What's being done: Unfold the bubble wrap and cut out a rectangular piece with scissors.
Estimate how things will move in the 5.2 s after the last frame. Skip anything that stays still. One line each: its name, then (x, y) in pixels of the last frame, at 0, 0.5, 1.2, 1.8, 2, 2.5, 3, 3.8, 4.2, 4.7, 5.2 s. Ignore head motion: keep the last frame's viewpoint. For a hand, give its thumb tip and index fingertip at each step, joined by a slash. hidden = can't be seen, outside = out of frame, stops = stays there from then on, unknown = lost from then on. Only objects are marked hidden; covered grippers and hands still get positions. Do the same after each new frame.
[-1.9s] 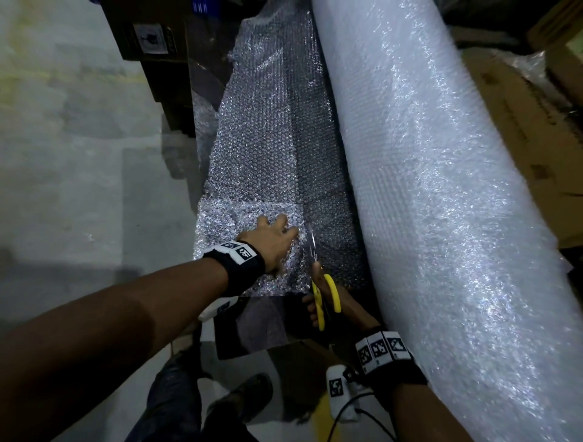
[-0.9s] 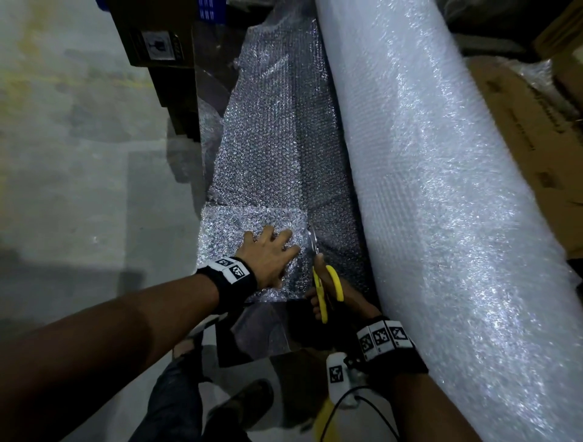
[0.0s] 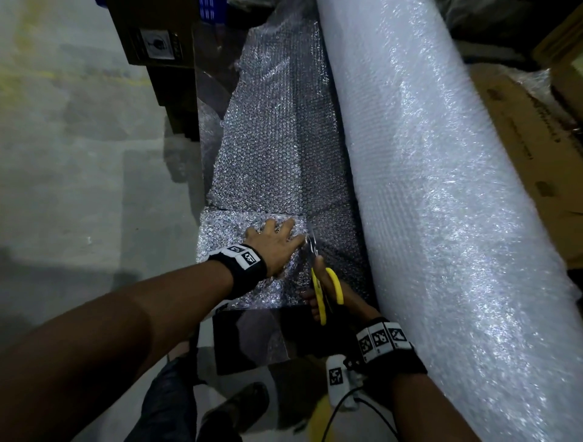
yellow-handled scissors: (321, 275) (323, 272) (321, 266) (322, 270) (324, 272) (321, 272) (323, 266) (324, 258) stops
left hand: (275, 273)/(299, 235) (275, 273)/(299, 235) (274, 272)/(301, 233) (281, 304)/(285, 281) (282, 287)/(281, 279) (283, 281)/(289, 268) (286, 281)/(291, 271) (286, 282)/(290, 273) (283, 281)/(288, 270) (279, 283)/(285, 271) (280, 280)/(283, 271)
right hand: (314, 257)/(304, 299) (309, 256)/(311, 289) (316, 249)/(312, 288) (316, 251)/(310, 287) (316, 251)/(311, 285) (318, 253)/(309, 290) (313, 252)/(314, 283) (307, 245)/(312, 278) (305, 250)/(314, 278) (305, 250)/(314, 277) (304, 249)/(319, 278)

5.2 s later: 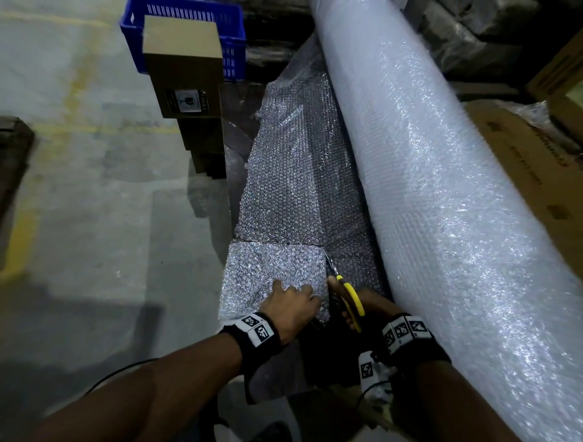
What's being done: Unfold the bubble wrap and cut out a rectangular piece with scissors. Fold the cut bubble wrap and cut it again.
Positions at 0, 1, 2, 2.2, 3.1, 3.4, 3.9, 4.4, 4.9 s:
yellow-handled scissors: (343, 285) (353, 308) (320, 355) (306, 351) (281, 322) (279, 328) stops
folded rectangular bubble wrap piece: (274, 281) (273, 293) (260, 291) (244, 271) (261, 172) (264, 186) (251, 201) (273, 210) (278, 207)
left hand: (304, 308)/(306, 298) (298, 316)/(287, 295) (241, 266)/(236, 263) (225, 248)/(228, 243) (258, 158)/(257, 156) (254, 171)/(261, 176) (271, 157)/(264, 170) (290, 181)/(289, 180) (295, 179)/(293, 178)
right hand: (326, 277)/(342, 304) (336, 327)/(341, 340) (308, 359)/(298, 385) (285, 347)/(275, 376) (254, 329)/(264, 339) (271, 220)/(253, 221) (257, 224)/(259, 233) (273, 242)/(271, 242) (280, 235)/(280, 242)

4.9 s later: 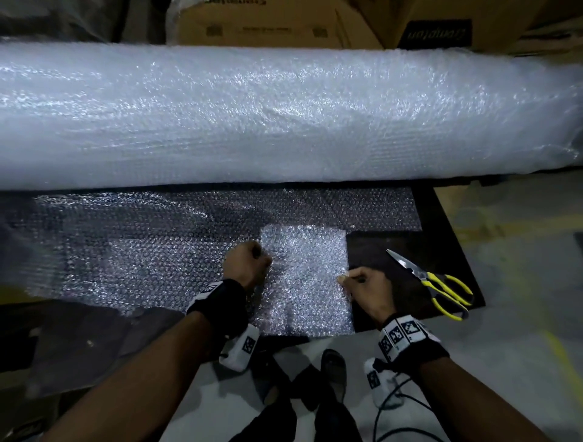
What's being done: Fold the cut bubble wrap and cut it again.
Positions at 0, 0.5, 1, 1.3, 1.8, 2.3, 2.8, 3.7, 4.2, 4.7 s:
folded rectangular bubble wrap piece: (304, 280) (304, 281) (303, 281) (302, 282) (304, 282) (304, 283) (305, 283) (308, 281) (311, 283) (321, 287)
left hand: (269, 257)/(264, 259) (266, 259)/(260, 260) (260, 269)/(253, 250) (258, 272)/(251, 248) (273, 291)/(275, 256) (269, 292)/(274, 250) (296, 308)/(304, 269) (310, 299)/(307, 267) (368, 294)/(355, 274) (375, 290)/(357, 279)
right hand: (338, 278)/(344, 278) (337, 278)/(344, 282) (337, 291)/(348, 287) (338, 289)/(352, 289) (331, 281)/(330, 254) (329, 276)/(329, 242) (335, 271)/(334, 248) (374, 256)/(371, 254) (447, 302)/(450, 292) (449, 300)/(465, 296)

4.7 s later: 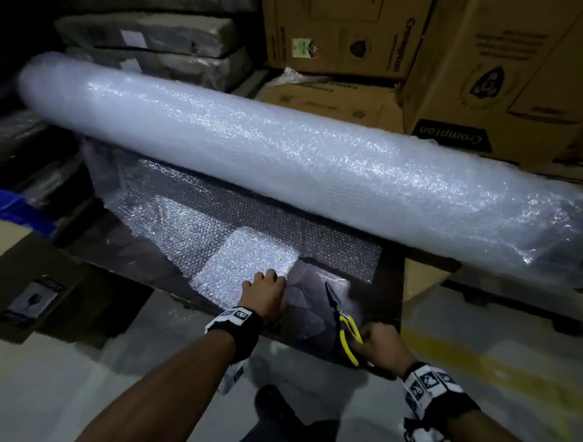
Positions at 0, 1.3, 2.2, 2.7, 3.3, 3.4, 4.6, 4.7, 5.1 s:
yellow-handled scissors: (343, 321) (350, 254) (334, 254) (332, 252) (332, 252) (329, 249) (323, 244) stops
left hand: (285, 296)/(280, 283) (293, 252)/(286, 249) (292, 256)/(285, 252) (292, 258)/(285, 252) (295, 258)/(289, 254) (295, 259)/(289, 254) (300, 258)/(289, 249) (298, 259)/(287, 248) (293, 256)/(288, 250)
right hand: (348, 342)/(369, 350) (345, 258)/(355, 275) (325, 259)/(338, 276) (323, 257)/(338, 275) (321, 256)/(338, 274) (320, 251)/(336, 273) (306, 244)/(325, 264) stops

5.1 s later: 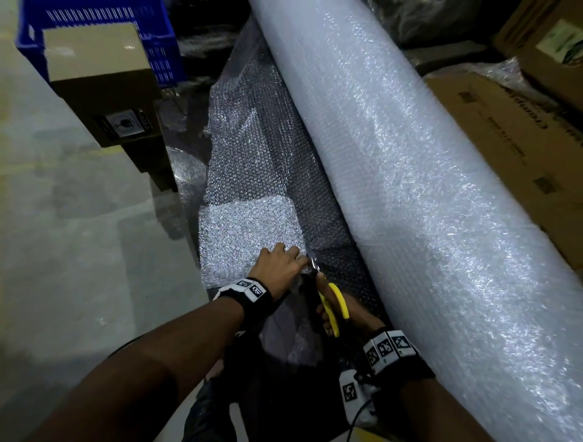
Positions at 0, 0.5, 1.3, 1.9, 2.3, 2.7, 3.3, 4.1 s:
yellow-handled scissors: (327, 292) (325, 284) (321, 276) (321, 268) (321, 265) (322, 266) (321, 261) (315, 249)
left hand: (298, 270)/(301, 258) (301, 272)/(301, 259) (284, 264)/(290, 226) (278, 260)/(289, 226) (281, 262)/(288, 227) (279, 279)/(281, 261) (289, 256)/(291, 246) (286, 257)/(290, 249)
right hand: (315, 273)/(316, 307) (310, 264)/(312, 299) (303, 259)/(307, 293) (306, 248)/(310, 282) (304, 251)/(311, 282) (308, 244)/(311, 279) (304, 247)/(312, 283) (298, 233)/(305, 265)

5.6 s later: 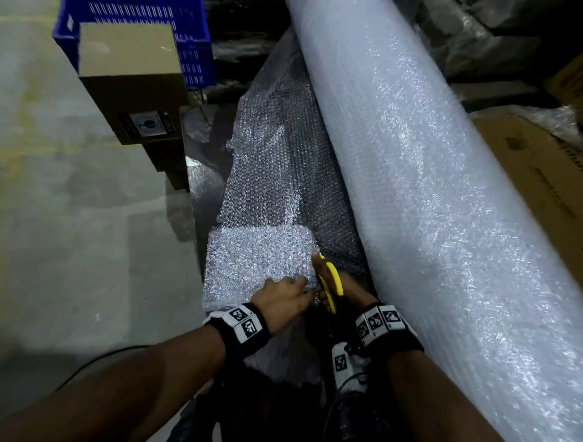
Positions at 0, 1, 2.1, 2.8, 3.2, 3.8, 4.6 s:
yellow-handled scissors: (327, 272) (323, 261) (322, 329) (225, 331) (210, 270) (144, 222) (155, 211)
folded rectangular bubble wrap piece: (261, 266) (261, 268) (263, 264) (250, 270) (241, 253) stops
left hand: (300, 301)/(309, 288) (299, 301)/(304, 289) (244, 306)/(255, 293) (187, 231)/(190, 225) (209, 194)/(226, 196) (225, 197)/(238, 199) (230, 194)/(244, 197)
right hand: (312, 254)/(320, 279) (309, 236)/(320, 267) (271, 328)/(288, 334) (201, 325)/(211, 345) (194, 272)/(176, 272) (124, 203)/(121, 227) (157, 210)/(140, 206)

